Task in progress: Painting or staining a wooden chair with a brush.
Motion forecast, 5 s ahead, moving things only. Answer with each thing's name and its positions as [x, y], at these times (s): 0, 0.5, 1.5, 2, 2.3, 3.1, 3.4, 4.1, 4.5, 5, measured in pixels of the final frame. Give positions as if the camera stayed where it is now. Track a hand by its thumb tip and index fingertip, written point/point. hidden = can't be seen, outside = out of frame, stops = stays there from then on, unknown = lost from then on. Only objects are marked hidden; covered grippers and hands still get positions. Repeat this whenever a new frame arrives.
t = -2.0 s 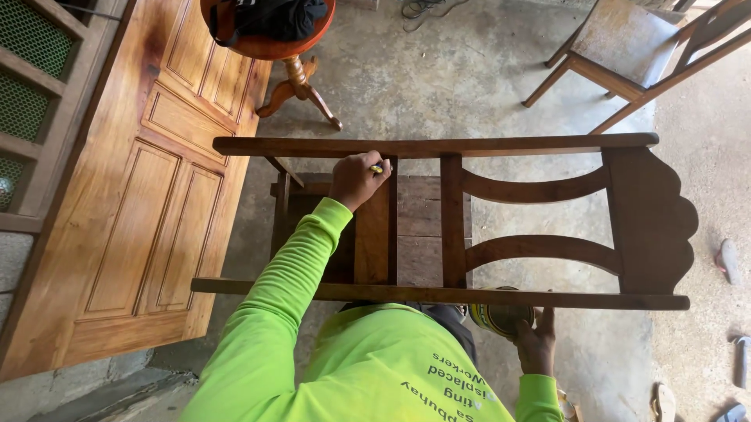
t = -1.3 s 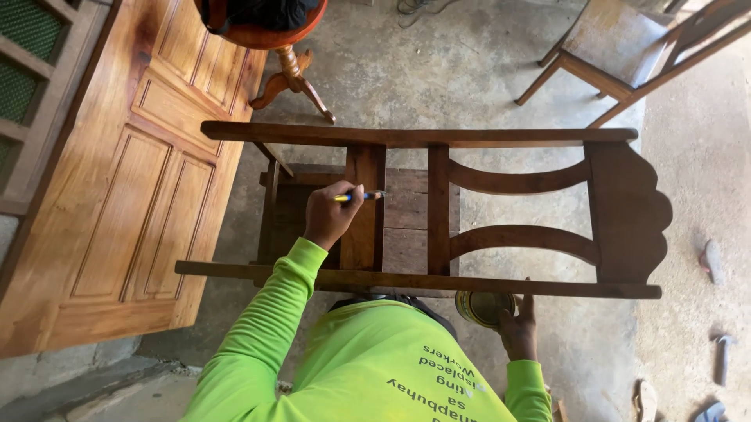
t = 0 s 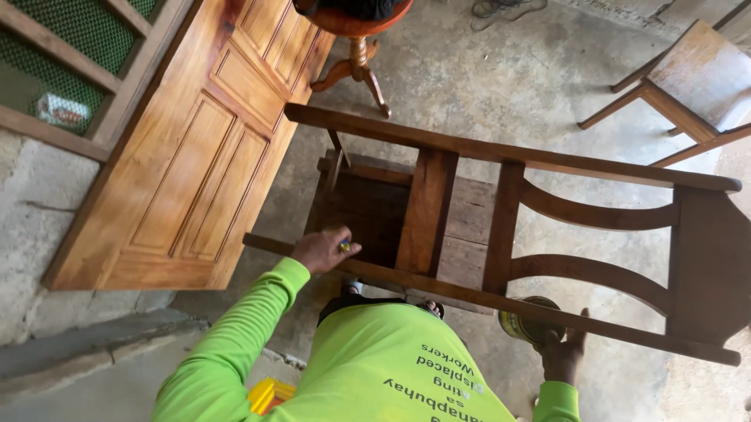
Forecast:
paintbrush with blue and yellow handle: [343, 243] [352, 246] [345, 231] [361, 222] [387, 223] [429, 242] [429, 245] [462, 225] [482, 275] [473, 280]
green and yellow can of wood stain: [530, 320] [530, 312] [522, 314] [534, 349] [571, 369] [503, 276] [505, 274] [503, 280] [492, 298] [491, 302]
left hand: [359, 247]/[344, 239] [362, 249]/[346, 245] [361, 244]/[347, 236] [375, 232]/[364, 224] [394, 228]/[388, 215] [472, 297]/[497, 277] [467, 299]/[485, 274] [480, 241]/[475, 219] [487, 282]/[483, 274] [481, 273]/[472, 280]
right hand: [546, 333]/[586, 307] [546, 319]/[582, 313] [538, 327]/[571, 307] [559, 360]/[560, 334] [616, 394]/[608, 354] [524, 293]/[528, 252] [490, 314]/[545, 249] [479, 303]/[544, 264] [473, 330]/[523, 272] [483, 340]/[512, 281]

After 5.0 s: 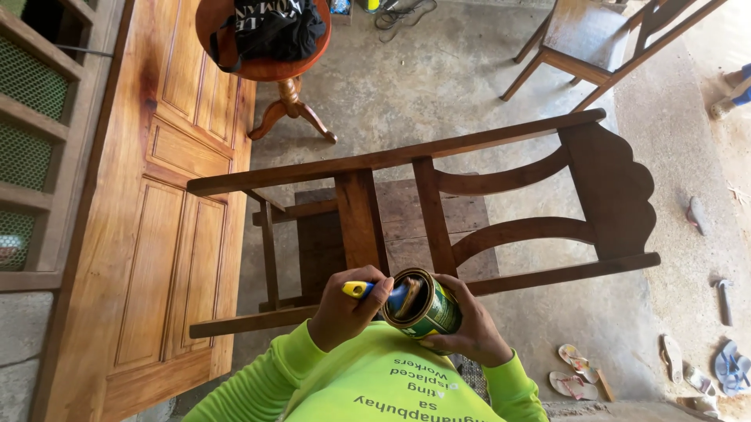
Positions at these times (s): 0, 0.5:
paintbrush with blue and yellow handle: [386, 293] [427, 314]
green and yellow can of wood stain: [421, 304] [465, 314]
left hand: [390, 284]/[386, 293] [450, 316]/[447, 310]
right hand: [422, 343]/[436, 277] [485, 346]/[469, 283]

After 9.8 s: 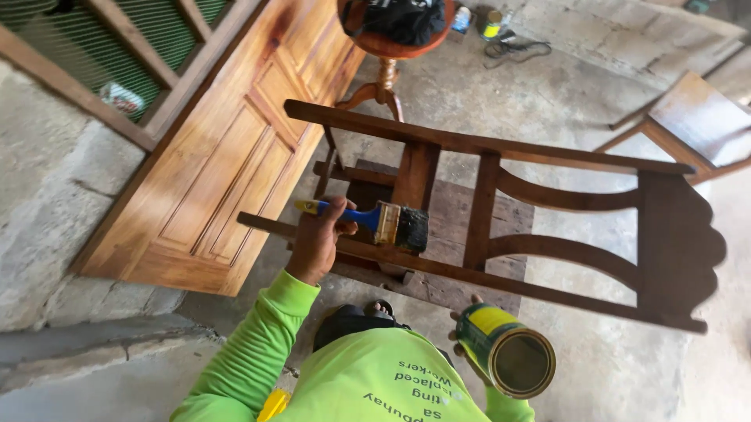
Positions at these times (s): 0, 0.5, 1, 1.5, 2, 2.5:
paintbrush with blue and yellow handle: [370, 219] [397, 252] [386, 252] [386, 256] [370, 250] [345, 238]
green and yellow can of wood stain: hidden hidden hidden [477, 312] [512, 341] [519, 353]
left hand: [338, 201]/[343, 204] [387, 238]/[388, 242] [379, 244]/[378, 246] [382, 250]/[381, 251] [369, 240]/[364, 244] [348, 225]/[339, 227]

